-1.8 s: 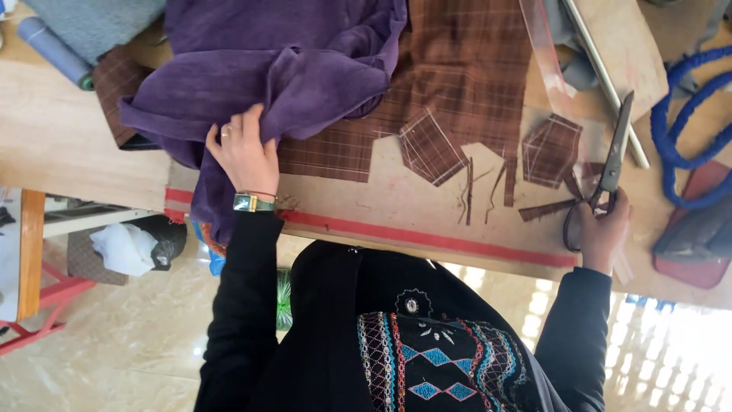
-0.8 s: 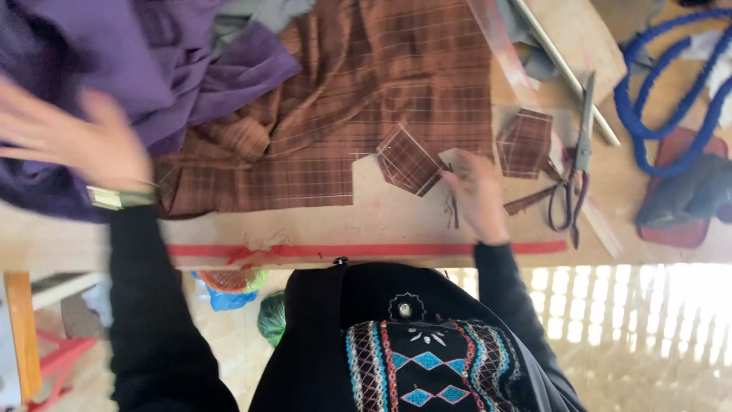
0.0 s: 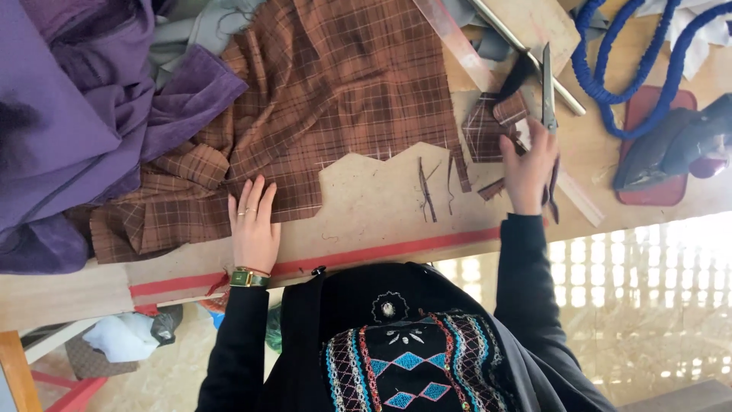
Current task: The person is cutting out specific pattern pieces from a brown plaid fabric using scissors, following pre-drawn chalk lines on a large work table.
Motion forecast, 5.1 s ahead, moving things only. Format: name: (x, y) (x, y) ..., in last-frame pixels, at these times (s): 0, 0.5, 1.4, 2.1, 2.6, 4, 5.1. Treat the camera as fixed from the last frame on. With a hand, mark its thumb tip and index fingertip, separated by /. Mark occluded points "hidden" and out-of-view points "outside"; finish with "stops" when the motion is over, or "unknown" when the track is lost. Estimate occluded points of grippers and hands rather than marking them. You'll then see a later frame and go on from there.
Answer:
large brown plaid fabric: (309, 114) (309, 114) (308, 127) (309, 112) (301, 108) (243, 77) (318, 132)
brown plaid pentagon piece: (511, 109) (497, 87) (554, 116) stops
left hand: (270, 215)/(275, 184) (274, 216)/(277, 186) (291, 214)/(289, 208) (246, 221)/(241, 205) (163, 198)/(141, 166) outside (300, 267)/(287, 217)
right hand: (504, 138)/(533, 121) (501, 122)/(507, 115) (491, 180)/(488, 179) (393, 134)/(404, 147) (434, 73)/(412, 96) (487, 8)/(496, 13) (403, 174)/(411, 185)

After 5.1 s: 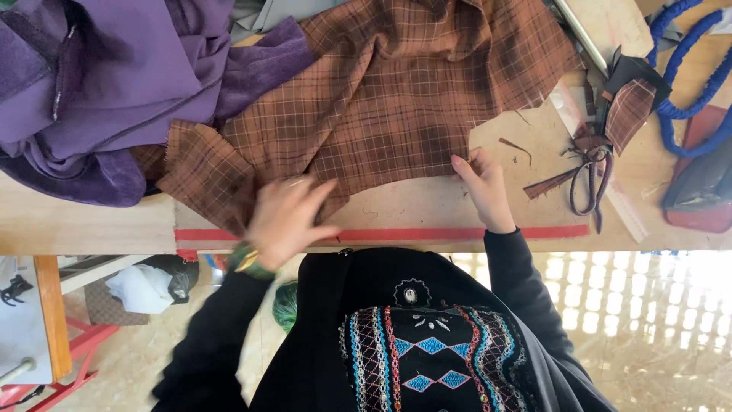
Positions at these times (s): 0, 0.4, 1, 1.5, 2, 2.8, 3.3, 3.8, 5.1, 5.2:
large brown plaid fabric: (366, 109) (357, 107) (351, 109) (350, 110) (347, 110) (347, 110) (346, 109) (347, 109) (354, 103) (356, 103)
left hand: (340, 232)/(334, 182) (416, 130)/(425, 120) (408, 141)/(408, 138) (412, 151)/(401, 137) (407, 145)/(399, 133) (409, 149)/(399, 138) (412, 152)/(401, 139) (413, 154)/(402, 141) (435, 131)/(436, 130) (434, 130)/(437, 132)
right hand: (453, 156)/(458, 168) (456, 126)/(448, 116) (439, 138)/(438, 134) (415, 154)/(417, 145) (415, 157)/(416, 151) (421, 153)/(418, 149) (423, 153)/(420, 149) (420, 153)/(419, 150) (448, 135)/(448, 127) (447, 134)/(445, 127)

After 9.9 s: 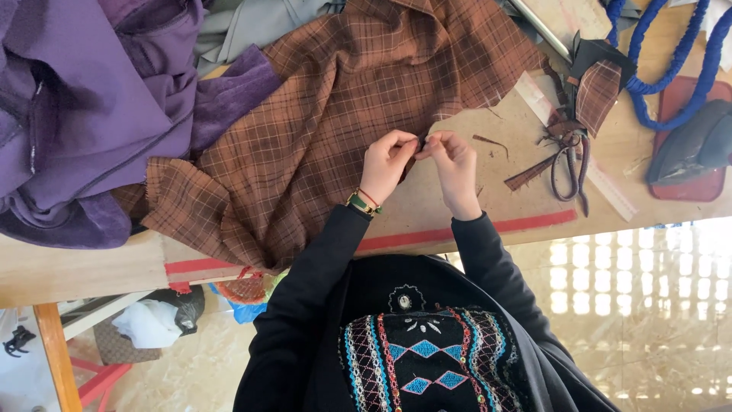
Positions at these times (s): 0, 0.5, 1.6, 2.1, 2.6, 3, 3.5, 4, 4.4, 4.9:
large brown plaid fabric: (329, 121) (328, 120) (320, 123) (329, 121) (325, 119) (329, 119) (327, 116) (320, 115) stops
left hand: (412, 142)/(417, 139) (415, 144)/(419, 144) (377, 113)/(380, 111) (398, 163)/(378, 141) (380, 143)/(387, 141) (384, 144)/(390, 144) (381, 136)/(387, 136) (370, 131)/(376, 131) (371, 130)/(376, 133) (361, 129)/(365, 134)
right hand: (431, 137)/(426, 139) (423, 145)/(423, 143) (422, 151)/(429, 127) (407, 131)/(408, 118) (391, 139)/(389, 131) (398, 142)/(396, 142) (396, 134)/(392, 135) (386, 129)/(384, 128) (383, 126)/(387, 130) (402, 111)/(410, 112)

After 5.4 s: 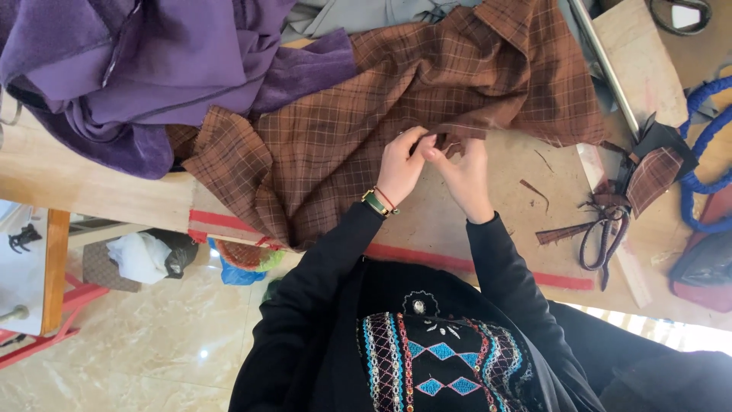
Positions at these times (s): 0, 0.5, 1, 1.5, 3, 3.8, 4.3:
large brown plaid fabric: (377, 112) (378, 110) (375, 109) (373, 109) (369, 118) (376, 118) (364, 129)
left hand: (431, 137)/(433, 134) (426, 130)/(428, 135) (433, 130)/(428, 142) (440, 123)/(446, 116) (423, 115)/(430, 116) (430, 122)/(437, 117) (445, 146)/(424, 128)
right hand: (423, 147)/(447, 131) (447, 126)/(454, 132) (491, 118)/(495, 118) (471, 114)/(473, 123) (470, 106)/(455, 107) (446, 118)/(453, 139) (464, 100)/(459, 130)

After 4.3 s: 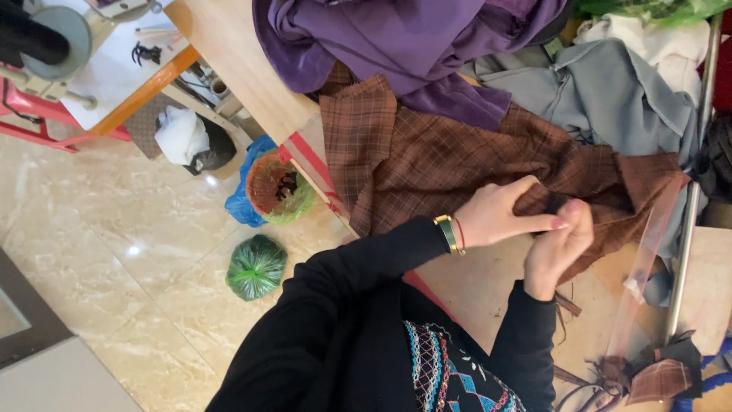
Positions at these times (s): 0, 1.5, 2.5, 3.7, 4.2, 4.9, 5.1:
large brown plaid fabric: (486, 169) (473, 159) (456, 163) (436, 155) (432, 158) (431, 158) (438, 158)
left hand: (557, 225)/(540, 202) (523, 179)/(525, 187) (508, 179)/(536, 198) (488, 173)/(491, 197) (479, 156)/(492, 168) (514, 181)/(496, 190) (509, 184)/(516, 187)
right hand: (578, 205)/(555, 224) (546, 200)/(527, 228) (566, 207)/(542, 185) (491, 203)/(474, 226) (575, 217)/(546, 258) (523, 202)/(493, 229) (576, 206)/(541, 229)

